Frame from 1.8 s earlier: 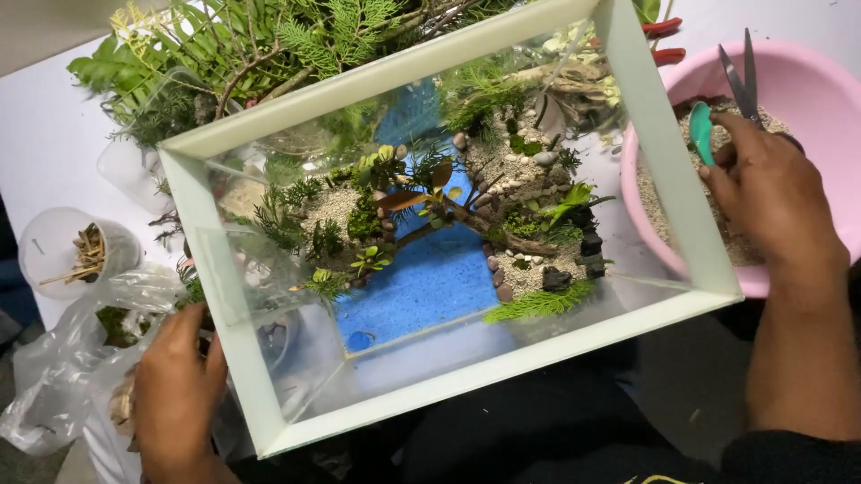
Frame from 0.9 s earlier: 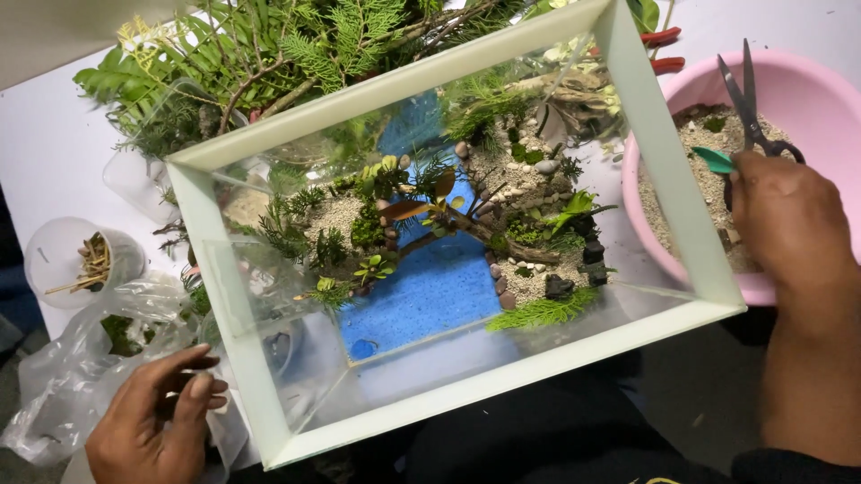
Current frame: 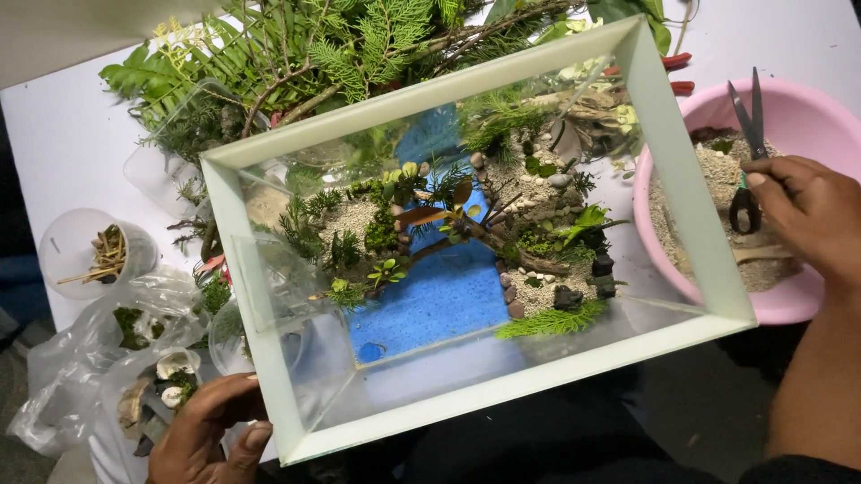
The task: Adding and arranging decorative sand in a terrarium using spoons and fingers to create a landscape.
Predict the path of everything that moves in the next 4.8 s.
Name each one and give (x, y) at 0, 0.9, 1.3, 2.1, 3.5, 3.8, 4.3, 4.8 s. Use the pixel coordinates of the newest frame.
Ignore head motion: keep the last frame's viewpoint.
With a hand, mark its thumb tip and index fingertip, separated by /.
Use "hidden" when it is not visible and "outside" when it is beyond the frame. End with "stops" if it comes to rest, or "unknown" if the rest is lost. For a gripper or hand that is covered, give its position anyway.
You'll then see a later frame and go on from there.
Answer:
green plastic spoon: (743, 180) (707, 168) (723, 177) (771, 161) (717, 212) (556, 265) (394, 331) (375, 353)
left hand: (263, 422)/(251, 379) (258, 424)/(244, 383) (260, 428)/(248, 381) (260, 425)/(253, 379) (270, 430)/(263, 381) (268, 438)/(268, 383) (264, 446)/(275, 389) (238, 437)/(264, 384)
right hand: (756, 175)/(743, 166) (741, 193)/(716, 155) (742, 176)/(727, 165) (793, 156)/(774, 144) (714, 199)/(693, 189) (585, 244)/(542, 230) (418, 299)/(389, 302) (401, 326)/(373, 337)

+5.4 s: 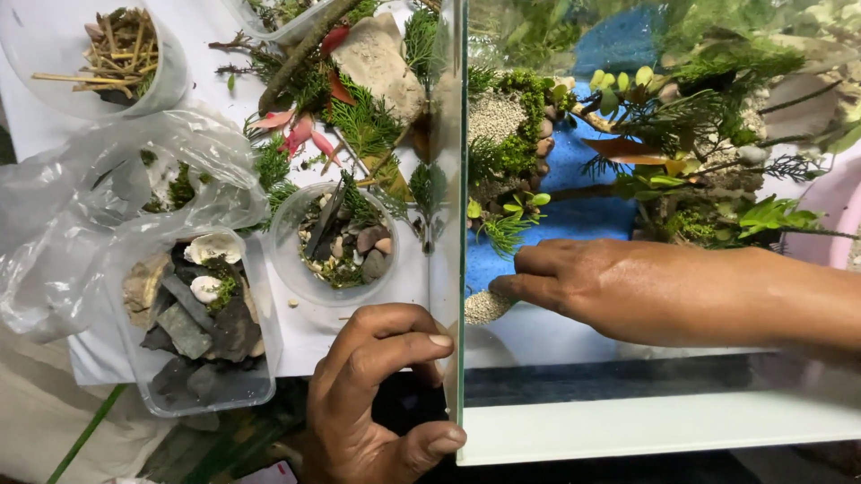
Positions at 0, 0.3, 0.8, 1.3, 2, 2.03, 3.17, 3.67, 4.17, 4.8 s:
green plastic spoon: (492, 304) (480, 299) (475, 296) (475, 292) (477, 292) (476, 290) (658, 266) hidden hidden outside
left hand: (450, 432)/(443, 340) (450, 429)/(443, 339) (454, 431)/(441, 337) (454, 427)/(444, 337) (459, 430)/(445, 338) (458, 429)/(445, 338) (460, 418)/(427, 326) (459, 380)/(415, 295) (454, 374)/(411, 286) (451, 373)/(407, 281)
right hand: (580, 294)/(497, 288) (579, 300)/(485, 293) (562, 310)/(478, 298) (552, 316)/(487, 309) (565, 307)/(522, 311) (565, 307)/(526, 310) (821, 310)/(730, 260) unknown

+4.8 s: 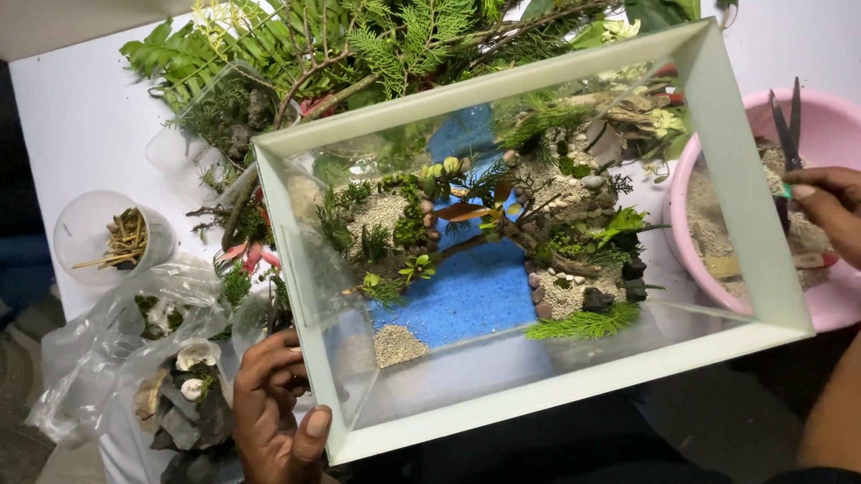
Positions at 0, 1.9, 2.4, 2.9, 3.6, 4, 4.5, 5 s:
green plastic spoon: (782, 190) hidden (454, 343) (412, 361) (401, 350) (393, 346) (402, 330) (389, 320)
left hand: (318, 411)/(293, 353) (329, 440)/(316, 343) (287, 443)/(312, 349) (284, 442)/(310, 349) (274, 438)/(307, 346) stops

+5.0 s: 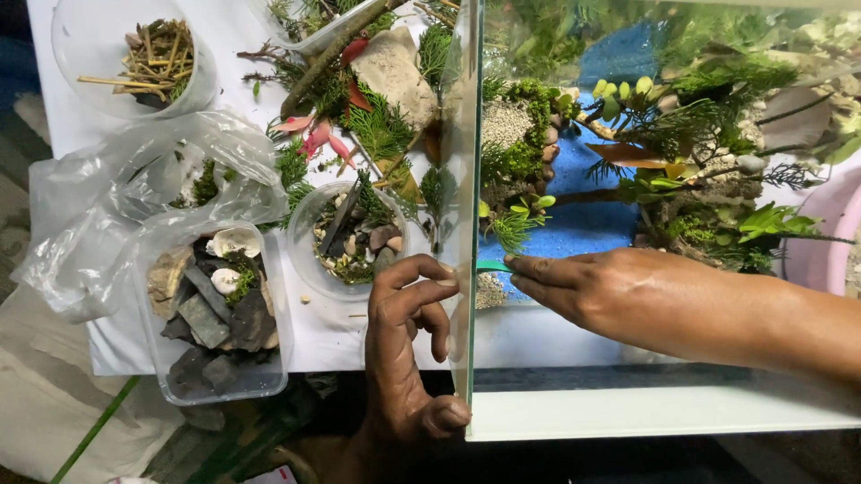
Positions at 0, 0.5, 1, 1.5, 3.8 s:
green plastic spoon: (494, 266) (498, 297) (496, 288) (493, 290) hidden
left hand: (456, 411)/(449, 287) (457, 411)/(452, 285) (454, 407)/(450, 284) (456, 412)/(449, 285) (472, 396)/(429, 274)
right hand: (594, 288)/(508, 275) (596, 303)/(523, 297) (598, 292)/(518, 287) (601, 289)/(513, 287) unknown

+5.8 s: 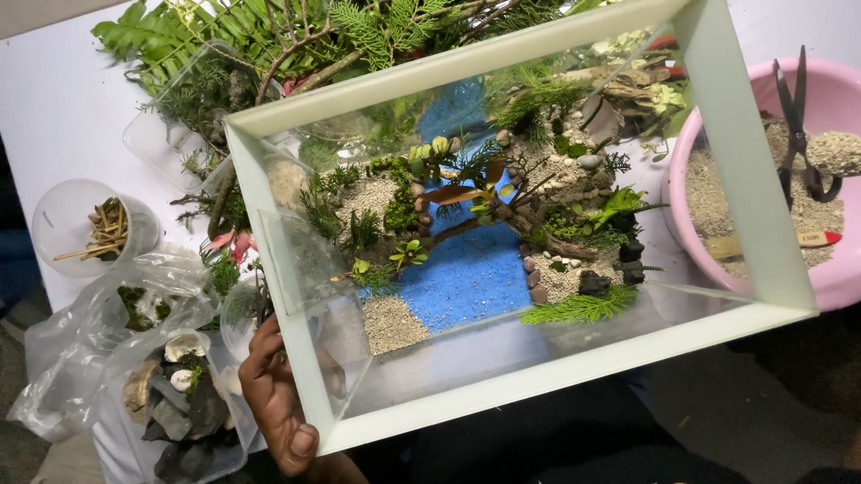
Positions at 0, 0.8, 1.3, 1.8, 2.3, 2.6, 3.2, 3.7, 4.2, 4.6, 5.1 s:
green plastic spoon: hidden hidden hidden (681, 254) (471, 328) (422, 336) (415, 334) (398, 331) (390, 312) (375, 296) (393, 336)
left hand: (309, 429)/(279, 343) (308, 430)/(279, 339) (313, 429)/(286, 334) (299, 435)/(294, 334) (278, 438)/(290, 337) (266, 438)/(286, 338) (266, 432)/(289, 336) stops

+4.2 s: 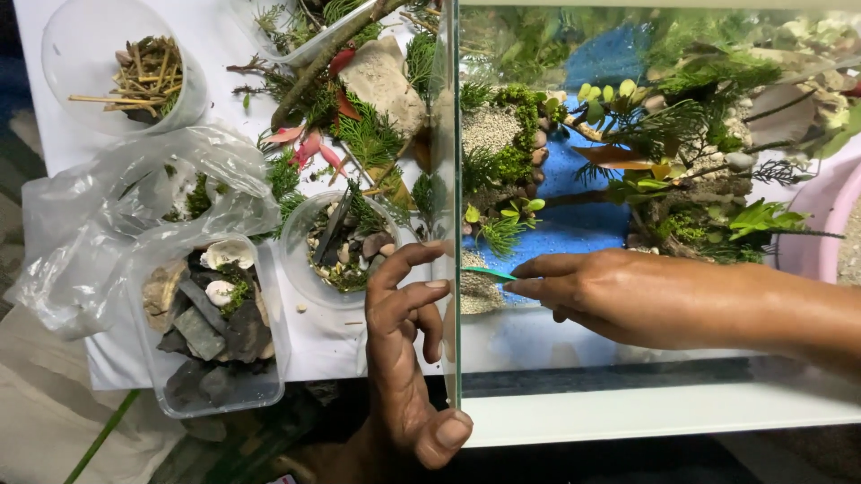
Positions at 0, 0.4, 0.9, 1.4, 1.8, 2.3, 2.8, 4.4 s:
green plastic spoon: (492, 274) (478, 252) (487, 300) (484, 289) (484, 297) (494, 294) (484, 297) outside
left hand: (454, 414)/(443, 282) (452, 414)/(440, 286) (452, 417)/(444, 286) (454, 418)/(445, 283) (454, 417)/(445, 284) (457, 415)/(444, 284) (453, 417)/(444, 283) (491, 386)/(423, 256)
right hand: (573, 304)/(503, 288) (598, 278)/(507, 268) (591, 305)/(510, 298) (602, 295)/(506, 287) (585, 303)/(503, 293) (588, 303)/(514, 293) (588, 294)/(508, 294) outside

